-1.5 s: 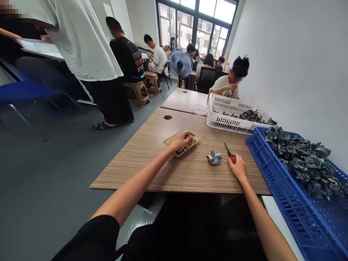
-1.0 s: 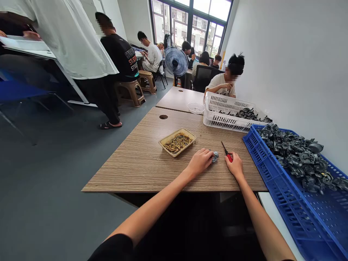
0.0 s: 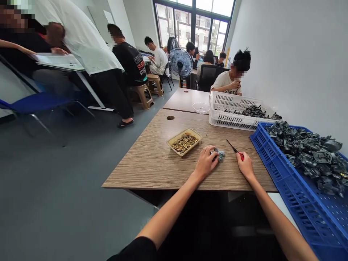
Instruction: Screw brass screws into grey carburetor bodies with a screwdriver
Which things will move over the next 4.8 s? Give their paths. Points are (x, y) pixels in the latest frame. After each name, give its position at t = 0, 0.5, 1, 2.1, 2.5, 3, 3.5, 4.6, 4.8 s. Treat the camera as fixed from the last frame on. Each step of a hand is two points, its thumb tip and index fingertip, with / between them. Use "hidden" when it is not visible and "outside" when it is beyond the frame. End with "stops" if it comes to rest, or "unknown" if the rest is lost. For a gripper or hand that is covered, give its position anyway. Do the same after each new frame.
red-handled screwdriver: (237, 152) (246, 152) (241, 157) (238, 159) stops
right hand: (237, 150)/(237, 154) (249, 155)/(247, 153) (247, 160)/(240, 155) (245, 163)/(237, 158) (241, 165)/(238, 157) (246, 165)/(237, 161) (243, 166)/(237, 164) (243, 165)/(243, 165) (242, 166)/(242, 163)

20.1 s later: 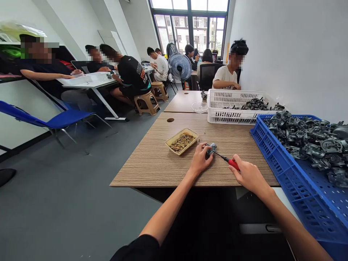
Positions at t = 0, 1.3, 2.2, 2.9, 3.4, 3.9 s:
red-handled screwdriver: (227, 160) (228, 161) (237, 155) (241, 151) stops
left hand: (211, 154)/(212, 149) (212, 154)/(212, 149) (212, 154)/(212, 149) (211, 153)/(211, 149) (195, 145)/(197, 142) (198, 147)/(199, 144)
right hand: (231, 166)/(232, 164) (232, 165)/(233, 166) (240, 155)/(242, 160) (245, 157)/(246, 152) (205, 159)/(211, 143) (202, 154)/(206, 145)

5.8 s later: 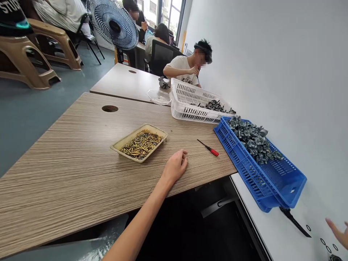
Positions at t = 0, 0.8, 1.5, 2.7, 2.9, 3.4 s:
red-handled screwdriver: (209, 149) (207, 147) (261, 136) (251, 151) (250, 153) (254, 150)
right hand: (319, 212)/(324, 201) (210, 150)/(210, 149) (260, 136)/(259, 137) unknown

